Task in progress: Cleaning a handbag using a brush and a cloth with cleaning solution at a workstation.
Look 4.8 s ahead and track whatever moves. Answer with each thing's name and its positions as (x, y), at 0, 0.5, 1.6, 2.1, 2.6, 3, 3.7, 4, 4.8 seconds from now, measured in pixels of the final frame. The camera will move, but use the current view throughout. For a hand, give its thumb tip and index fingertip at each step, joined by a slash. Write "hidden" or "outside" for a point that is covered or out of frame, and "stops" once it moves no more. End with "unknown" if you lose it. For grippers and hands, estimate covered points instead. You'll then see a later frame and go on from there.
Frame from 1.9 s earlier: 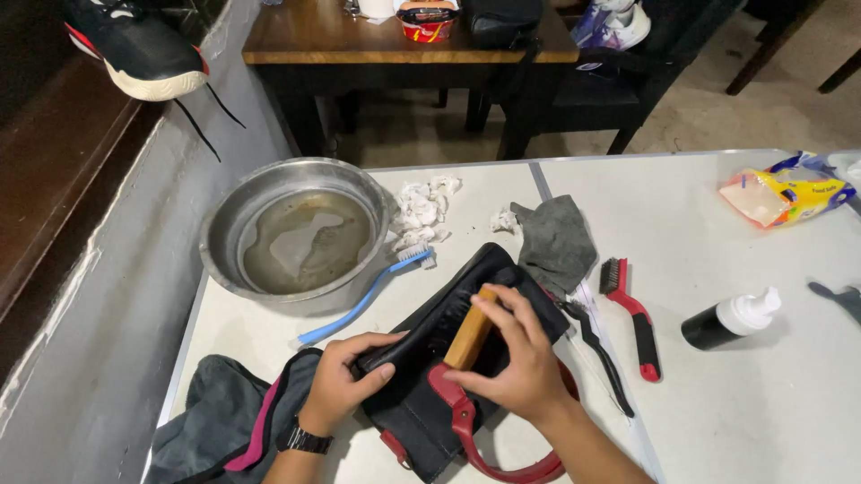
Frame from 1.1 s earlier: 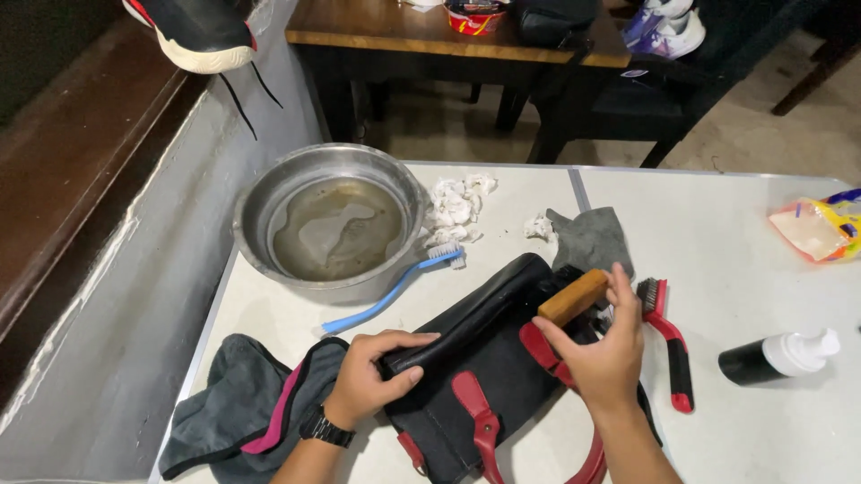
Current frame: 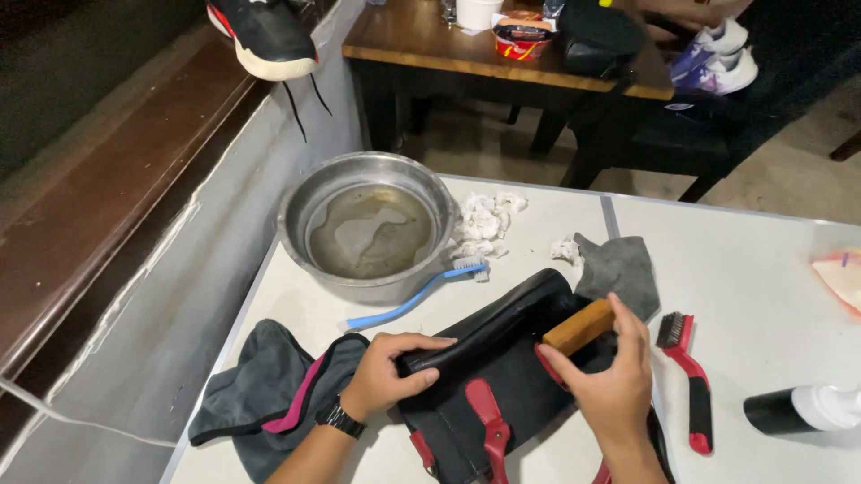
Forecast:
wooden cleaning brush: (577, 328) (571, 328) (518, 353) (526, 347) (532, 347) (552, 335) (488, 381) (560, 336) (496, 369)
left hand: (440, 369)/(451, 346) (439, 368)/(452, 345) (438, 368)/(451, 348) (438, 369)/(451, 348) (438, 371)/(451, 351) (439, 371)/(450, 353) (438, 369)/(451, 349) (438, 370)/(453, 349) (412, 342)/(449, 345)
right hand: (547, 348)/(613, 296) (539, 348)/(604, 301) (491, 389)/(546, 326) (495, 388)/(554, 318) (504, 384)/(562, 317) (522, 358)/(583, 305) (467, 419)/(510, 347) (528, 355)/(593, 302) (469, 403)/(516, 339)

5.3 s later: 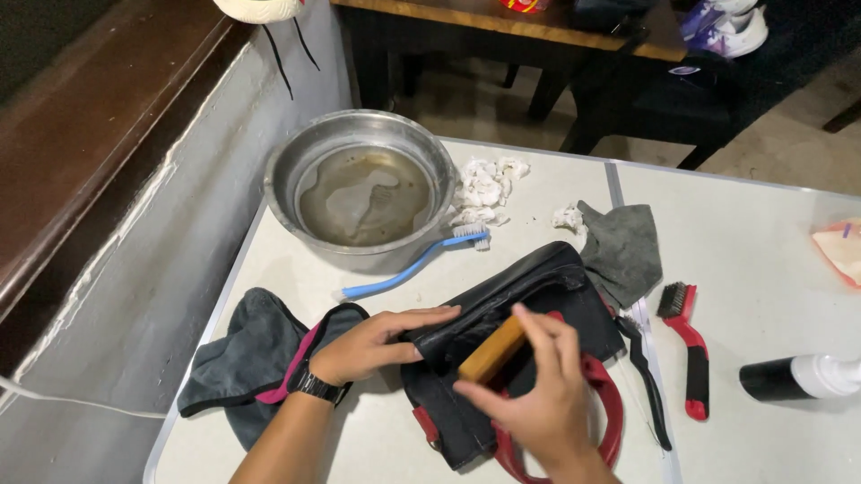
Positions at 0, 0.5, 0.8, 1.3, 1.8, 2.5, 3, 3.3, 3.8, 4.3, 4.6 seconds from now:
wooden cleaning brush: (492, 350) (509, 335) (458, 382) (514, 325) (517, 328) (581, 295) (576, 297) (511, 337) (523, 326) (561, 302) (555, 302)
left hand: (425, 352)/(456, 313) (426, 350)/(457, 314) (423, 353)/(456, 315) (434, 373)/(458, 311) (426, 362)/(455, 318) (418, 365)/(454, 322) stops
right hand: (457, 390)/(516, 304) (476, 362)/(536, 292) (429, 426)/(466, 353) (482, 366)/(539, 301) (485, 367)/(546, 300) (548, 312)/(616, 272) (545, 314)/(607, 271) (479, 377)/(529, 308) (494, 364)/(545, 296) (528, 330)/(589, 279) (519, 335)/(571, 283)

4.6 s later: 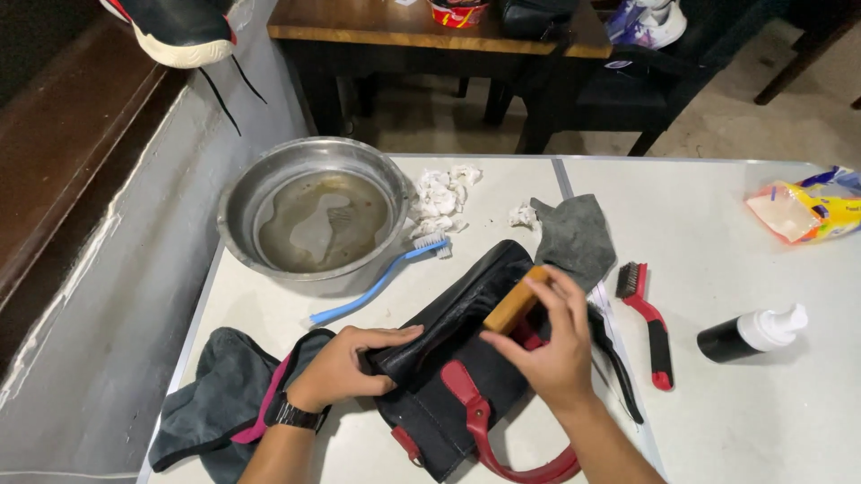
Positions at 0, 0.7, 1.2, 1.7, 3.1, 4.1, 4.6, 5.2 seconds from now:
wooden cleaning brush: (515, 300) (527, 292) (527, 289) (526, 294) (460, 353) (499, 315) (496, 316) (516, 302)
right hand: (487, 336)/(527, 280) (500, 322)/(540, 270) (500, 317)/(546, 266) (499, 318)/(545, 269) (434, 401)/(477, 325) (471, 349)/(519, 290) (469, 349)/(513, 291) (489, 327)/(538, 272)

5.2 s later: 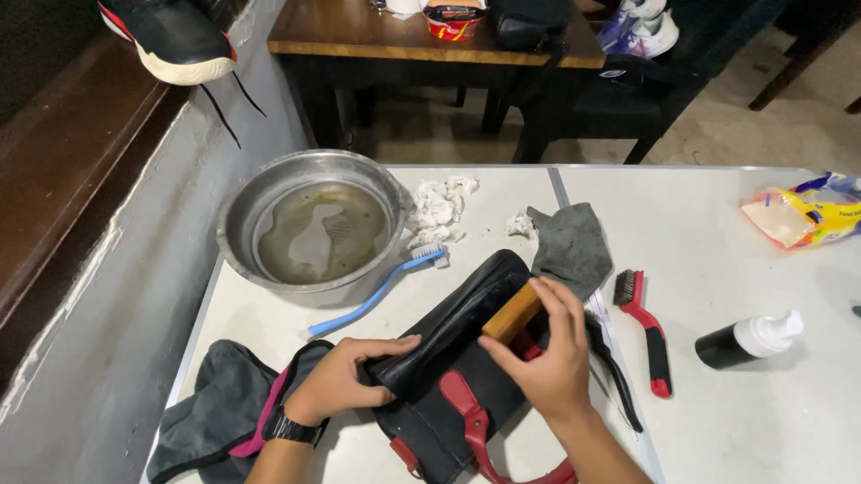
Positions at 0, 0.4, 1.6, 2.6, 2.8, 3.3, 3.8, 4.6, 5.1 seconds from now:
wooden cleaning brush: (513, 312) (491, 328) (513, 306) (493, 313) (484, 332) (486, 332) (499, 323) (459, 360) (493, 337)
right hand: (487, 337)/(534, 282) (465, 364)/(508, 300) (490, 334)/(533, 279) (470, 345)/(500, 284) (458, 372)/(498, 305) (459, 373)/(502, 305) (470, 362)/(513, 298) (424, 395)/(469, 321) (463, 363)/(507, 292)

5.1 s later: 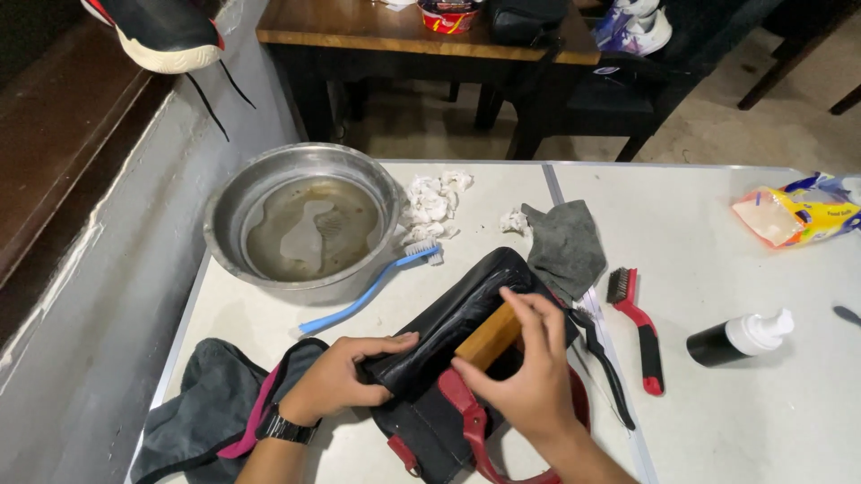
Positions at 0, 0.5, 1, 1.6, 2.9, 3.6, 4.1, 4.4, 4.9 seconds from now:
wooden cleaning brush: (488, 336) (483, 339) (494, 327) (535, 295) (528, 302) (539, 289) (471, 344) (536, 295) (488, 324)
right hand: (458, 362)/(503, 291) (451, 372)/(506, 301) (465, 355)/(512, 288) (506, 317)/(561, 261) (498, 323)/(553, 269) (513, 313)/(565, 260) (445, 394)/(482, 322) (509, 314)/(560, 265) (463, 374)/(504, 295)

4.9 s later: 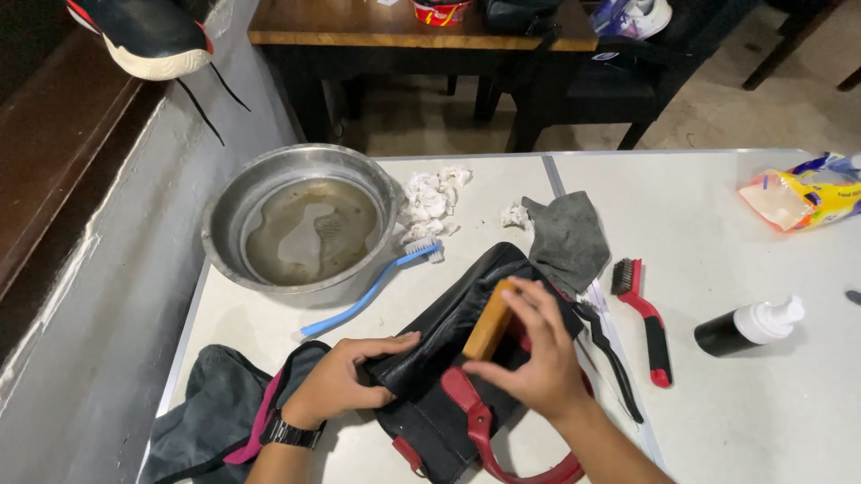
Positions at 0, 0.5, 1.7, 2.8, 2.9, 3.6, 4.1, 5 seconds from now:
wooden cleaning brush: (490, 321) (458, 368) (509, 309) (490, 325) (459, 357) (457, 352) (457, 347) (530, 294)
right hand: (467, 373)/(505, 292) (438, 424)/(465, 342) (484, 344)/(532, 275) (460, 364)/(502, 294) (435, 410)/(467, 326) (425, 397)/(458, 338) (426, 385)/(446, 332) (504, 313)/(550, 260)

